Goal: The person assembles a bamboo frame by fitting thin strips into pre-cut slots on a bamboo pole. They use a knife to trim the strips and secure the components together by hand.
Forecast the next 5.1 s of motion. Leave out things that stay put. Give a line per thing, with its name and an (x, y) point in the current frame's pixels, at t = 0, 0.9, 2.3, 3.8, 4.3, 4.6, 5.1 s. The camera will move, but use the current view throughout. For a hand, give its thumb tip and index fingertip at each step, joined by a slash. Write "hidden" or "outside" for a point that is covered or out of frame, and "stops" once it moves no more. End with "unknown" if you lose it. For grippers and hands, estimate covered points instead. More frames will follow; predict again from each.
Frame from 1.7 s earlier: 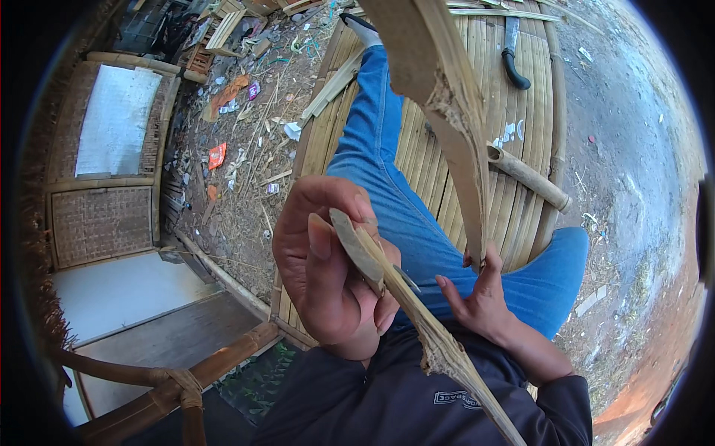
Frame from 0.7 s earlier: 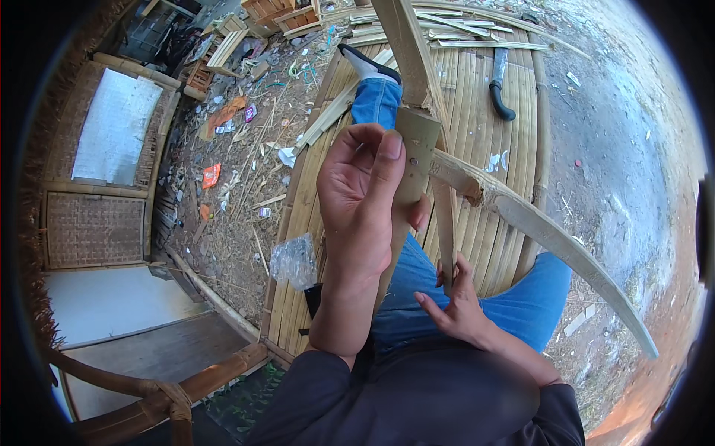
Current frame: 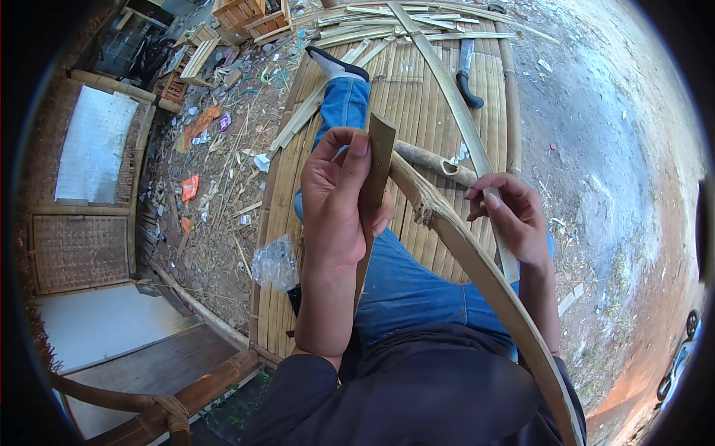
long bamboo strip with a rough node: (475, 262) (532, 269) (554, 172) (458, 249) (436, 257) (444, 239) (434, 261)
flat bamboo strip with small holes: (372, 190) (399, 166) (432, 75) (379, 183) (366, 191) (300, 178) (293, 158)
flat bamboo strip with a tapered end: (467, 128) (520, 119) (444, 42) (365, 154) (341, 168) (321, 149) (310, 133)
left hand: (356, 138)/(365, 143) (377, 90)/(405, 90) outside (284, 175)/(362, 90) (368, 231)/(280, 163) (482, 258)/(480, 225) (458, 214)/(394, 215)
right hand: (492, 193)/(473, 188) (499, 144)/(473, 153) (448, 56)/(426, 60) (366, 190)/(372, 140) (361, 197)/(367, 165) (346, 183)/(355, 159) (346, 183)/(351, 158)

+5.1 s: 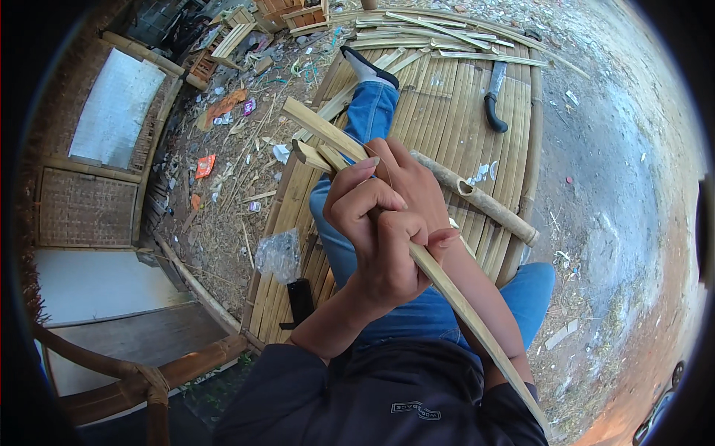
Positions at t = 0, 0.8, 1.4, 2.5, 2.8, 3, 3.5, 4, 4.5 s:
long bamboo strip with a rough node: (438, 279) (439, 297) (407, 273) (408, 271) (411, 269) (411, 265) (418, 260) (486, 233) (493, 240)
flat bamboo strip with small holes: (315, 158) (332, 151) (374, 185) (372, 184) (375, 182) (375, 182) (380, 180) (394, 149) (408, 159)
flat bamboo strip with a tapered end: (335, 136) (368, 132) (358, 162) (356, 158) (359, 155) (356, 154) (359, 150) (399, 121) (407, 123)
left hand: (468, 238)/(407, 229) (479, 246)/(420, 232) (445, 251)/(354, 193) (444, 248)/(353, 196) (449, 247)/(355, 191) (451, 246)/(356, 189) (459, 247)/(363, 187) (487, 270)/(399, 203) (376, 152)/(409, 108)
right hand: (363, 190)/(372, 167) (380, 200)/(395, 162) (388, 221)/(371, 153) (374, 195)/(364, 149) (377, 192)/(367, 144) (378, 197)/(366, 144) (368, 203)/(368, 147) (388, 174)/(384, 151) (392, 173)/(388, 154)

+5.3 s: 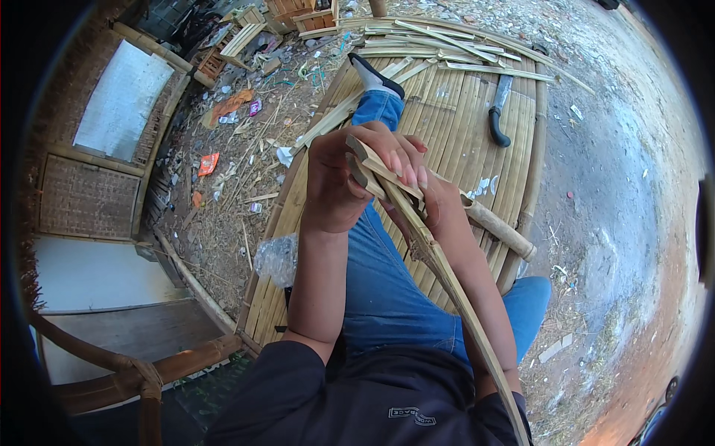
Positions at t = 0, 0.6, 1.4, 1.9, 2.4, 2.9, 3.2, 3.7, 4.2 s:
long bamboo strip with a rough node: (447, 279) (446, 281) (449, 293) (453, 293) (447, 294) (451, 288) (452, 288) (459, 260) (470, 248)
flat bamboo strip with small holes: (372, 184) (368, 189) (364, 187) (375, 198) (366, 201) (375, 205) (368, 193) (371, 156) (384, 133)
flat bamboo strip with a tapered end: (385, 171) (383, 177) (383, 177) (392, 187) (385, 177) (393, 166) (378, 162) (379, 136) (370, 115)
left hand: (378, 206)/(385, 168) (382, 210)/(379, 173) (375, 207)/(379, 171) (383, 219)/(382, 179) (348, 215)/(391, 140) (382, 214)/(369, 100) (402, 255)/(252, 179) (492, 303)/(476, 309) (509, 320)/(509, 298)
right hand: (389, 214)/(395, 180) (388, 215)/(398, 172) (384, 216)/(391, 174) (398, 217)/(428, 172) (390, 223)/(405, 153) (392, 214)/(417, 147) (394, 214)/(410, 144) (388, 198)/(403, 146) (394, 191)/(398, 138)

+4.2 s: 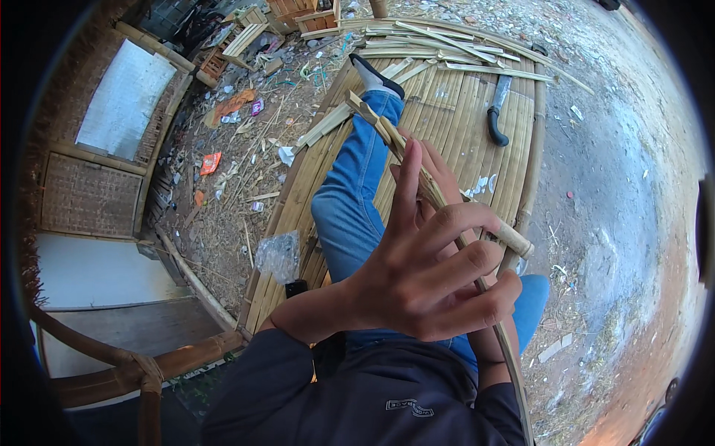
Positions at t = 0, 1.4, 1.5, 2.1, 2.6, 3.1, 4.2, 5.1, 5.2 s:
long bamboo strip with a rough node: (464, 240) (472, 274) (472, 271) (468, 272) (463, 277) (465, 274) (464, 272) (512, 260) (520, 254)
flat bamboo strip with small holes: (382, 132) (405, 121) (406, 119) (404, 120) (403, 122) (408, 120) (400, 123) (440, 150) (440, 155)
flat bamboo strip with a tapered end: (369, 114) (437, 113) (453, 113) (419, 111) (416, 111) (421, 111) (417, 119) (446, 111) (449, 113)
left hand: (503, 310)/(502, 287) (387, 117)/(396, 94) (377, 112)/(394, 89) (367, 126)/(380, 87) (399, 144)/(367, 72) (410, 152)/(385, 79) (415, 152)/(426, 85) (439, 155)/(451, 106) (439, 154)/(452, 106)
right hand: (392, 187)/(395, 136) (413, 175)/(448, 126) (413, 176)/(453, 123) (417, 169)/(433, 110) (415, 171)/(431, 109) (422, 169)/(441, 104) (415, 175)/(427, 119) (422, 171)/(441, 134) (422, 174)/(443, 138)

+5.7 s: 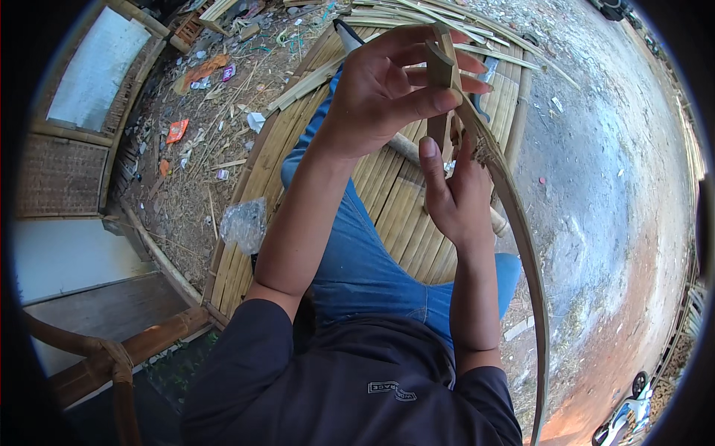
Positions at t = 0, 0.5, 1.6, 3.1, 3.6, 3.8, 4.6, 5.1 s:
long bamboo strip with a rough node: (520, 223) (497, 219) (489, 216) (412, 233) (415, 226) (417, 227) (427, 226) (460, 221)
flat bamboo strip with small holes: (438, 117) (425, 116) (433, 104) (381, 80) (381, 71) (383, 70) (389, 76) (413, 74)
flat bamboo strip with a tapered end: (452, 69) (473, 91) (457, 56) (402, 77) (400, 66) (402, 64) (407, 72) (429, 75)
left hand: (453, 100)/(461, 44) (428, 71)/(407, 25) (429, 60)/(418, 27) (352, 61)/(365, 35) (350, 53)/(362, 31) (372, 49)/(379, 28) (376, 61)/(415, 56) (380, 53)/(433, 58)
right hand: (423, 144)/(448, 104) (432, 140)/(460, 102) (451, 130)/(464, 85) (404, 162)/(429, 69) (407, 155)/(432, 64) (406, 154)/(430, 63) (398, 155)/(423, 75) (435, 175)/(474, 108)

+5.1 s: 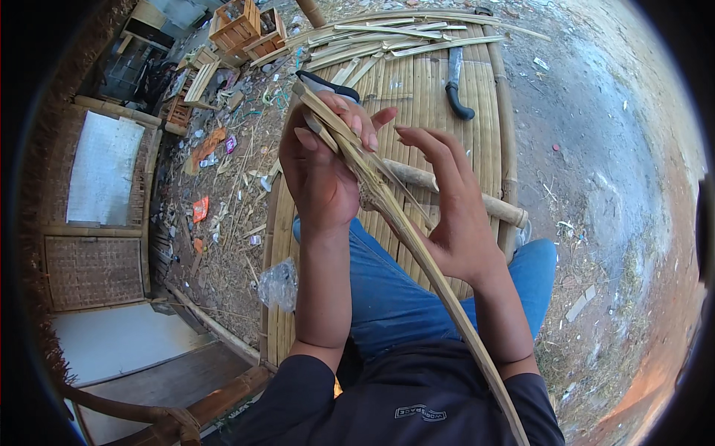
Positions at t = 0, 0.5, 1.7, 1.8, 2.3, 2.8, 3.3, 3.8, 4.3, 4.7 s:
long bamboo strip with a rough node: (422, 256) (435, 278) (406, 276) (404, 273) (399, 270) (398, 273) (439, 268) (418, 292) stops
flat bamboo strip with small holes: (326, 136) (327, 146) (305, 146) (304, 146) (300, 149) (299, 154) (326, 151) (293, 154) (292, 159) (290, 162)
flat bamboo strip with a tapered end: (341, 128) (342, 137) (329, 142) (328, 142) (328, 142) (328, 151) (338, 126) (328, 147) stops
left hand: (284, 136)/(342, 107) (284, 148)/(342, 117) (261, 145)/(319, 120) (264, 144)/(317, 119) (251, 175)/(328, 105) (249, 165)/(316, 107) (263, 121)/(341, 89) (238, 168)/(330, 98) (244, 167)/(332, 123) (240, 169)/(332, 147)
right hand: (399, 211)/(409, 132) (374, 213)/(377, 164) (356, 208)/(361, 181) (355, 208)/(360, 181) (365, 199)/(362, 184) (369, 207)/(362, 179) (382, 208)/(369, 177) (379, 208)/(361, 181) (381, 213)/(363, 191) (380, 225)/(363, 193)

